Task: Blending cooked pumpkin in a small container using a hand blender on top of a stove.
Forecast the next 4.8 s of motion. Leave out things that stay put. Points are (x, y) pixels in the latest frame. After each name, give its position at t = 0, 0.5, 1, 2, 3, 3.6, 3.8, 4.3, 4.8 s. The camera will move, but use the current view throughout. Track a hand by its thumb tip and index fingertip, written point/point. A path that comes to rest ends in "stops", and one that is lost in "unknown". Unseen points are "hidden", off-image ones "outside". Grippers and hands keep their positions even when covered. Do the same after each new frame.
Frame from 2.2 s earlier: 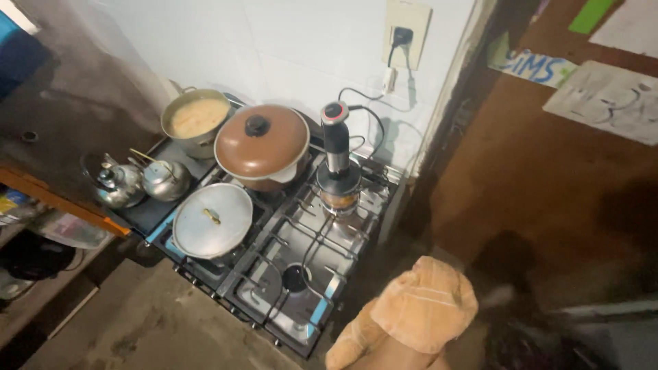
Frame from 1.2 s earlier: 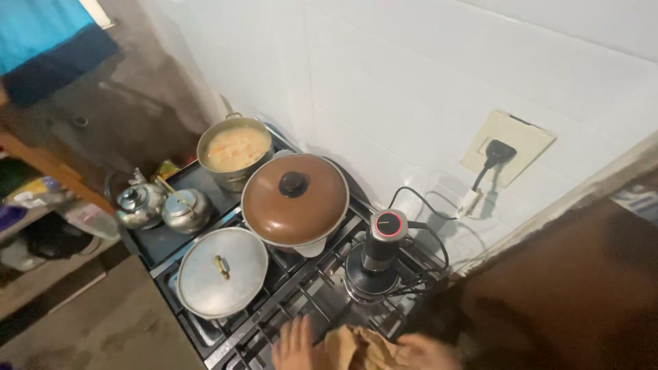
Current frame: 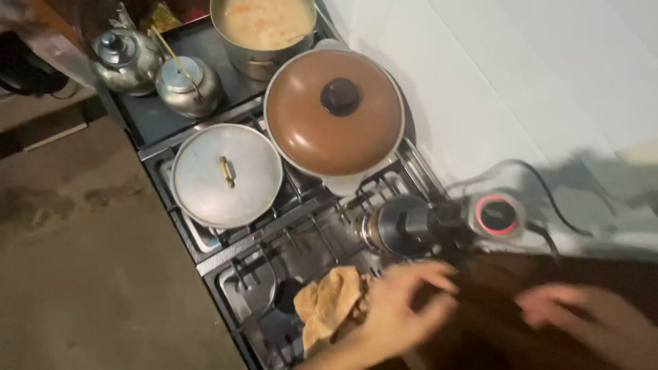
black and steel hand blender with chopper bowl: (452, 222) (479, 239) (511, 251) (450, 217) (450, 215) (450, 213) (449, 214) (448, 212) (444, 212)
left hand: (423, 297)/(417, 277) (465, 255)/(440, 216) (468, 251)/(448, 222) (457, 253)/(431, 212) (451, 251)/(430, 209) (448, 250)/(430, 208) (447, 249)/(430, 208) (446, 250)/(429, 208) (444, 248)/(425, 208)
right hand: (541, 319)/(529, 313) (503, 268)/(525, 209) (585, 299)/(590, 280) (463, 253)/(460, 221) (453, 241)/(459, 219) stops

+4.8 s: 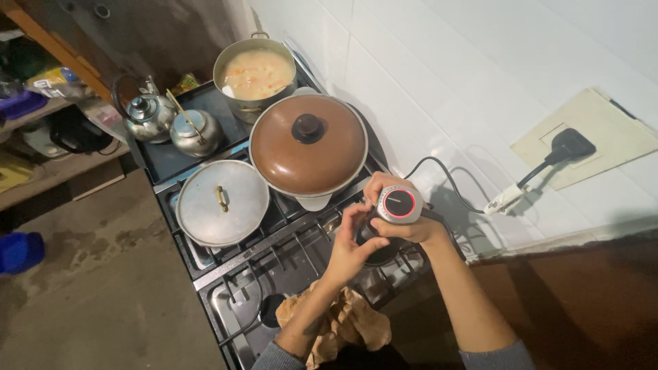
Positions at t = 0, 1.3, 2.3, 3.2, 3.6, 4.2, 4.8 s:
left hand: (388, 242)/(368, 209) (387, 242)/(367, 209) (388, 241)/(369, 208) (387, 242)/(368, 208) (387, 243)/(367, 209) (384, 242)/(366, 209) (346, 327)/(340, 307)

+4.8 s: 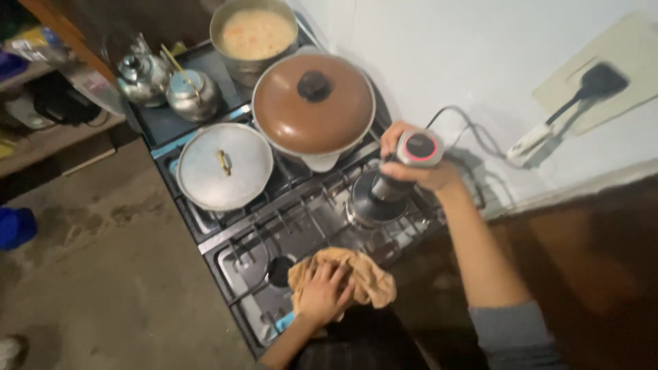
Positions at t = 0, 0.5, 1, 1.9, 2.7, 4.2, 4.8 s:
right hand: (387, 172)/(393, 153) (393, 173)/(398, 151) (397, 169)/(403, 145) (406, 169)/(417, 152) (403, 173)/(411, 154) (409, 172)/(417, 154) (410, 171)/(416, 155)

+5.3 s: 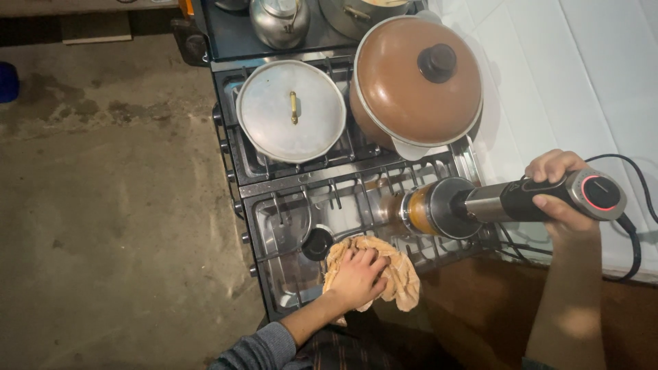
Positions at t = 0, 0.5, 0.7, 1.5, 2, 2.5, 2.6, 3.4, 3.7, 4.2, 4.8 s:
right hand: (539, 201)/(556, 188) (538, 200)/(554, 188) (537, 199)/(554, 185) (536, 197)/(552, 183) (537, 197)/(553, 184) (534, 195)/(552, 182) (533, 196)/(551, 183) (533, 195)/(547, 180) (533, 194)/(549, 180) (529, 194)/(546, 178) (528, 193)/(542, 177)

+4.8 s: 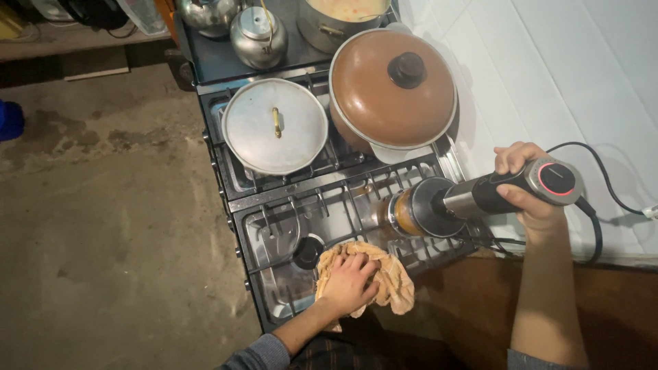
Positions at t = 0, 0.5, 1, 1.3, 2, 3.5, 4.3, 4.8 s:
right hand: (501, 192)/(513, 176) (498, 192)/(511, 171) (500, 194)/(511, 173) (498, 193)/(509, 171) (499, 194)/(510, 171) (497, 192)/(510, 172) (494, 190)/(507, 173) (497, 192)/(509, 151)

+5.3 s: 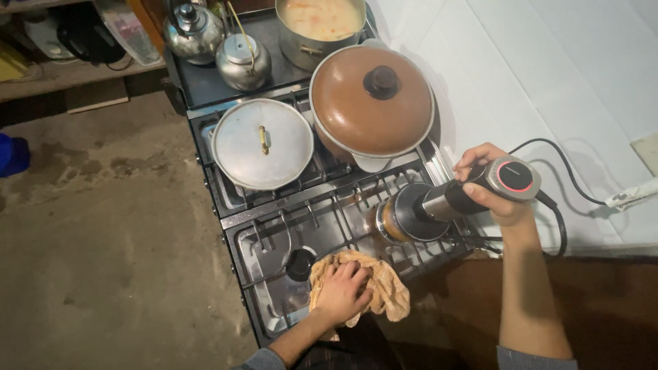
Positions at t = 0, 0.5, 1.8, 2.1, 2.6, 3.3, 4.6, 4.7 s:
left hand: (370, 293)/(368, 275) (371, 291)/(368, 274) (370, 290)/(368, 272) (370, 290)/(368, 273) (370, 290)/(368, 272) (370, 290)/(368, 273) (414, 254)/(393, 194) (421, 255)/(395, 187)
right hand: (467, 189)/(465, 165) (466, 185)/(465, 164) (466, 184)/(466, 162) (465, 184)/(466, 162) (464, 184)/(464, 162) (463, 185)/(463, 162) (434, 193)/(471, 182) (434, 194)/(469, 182)

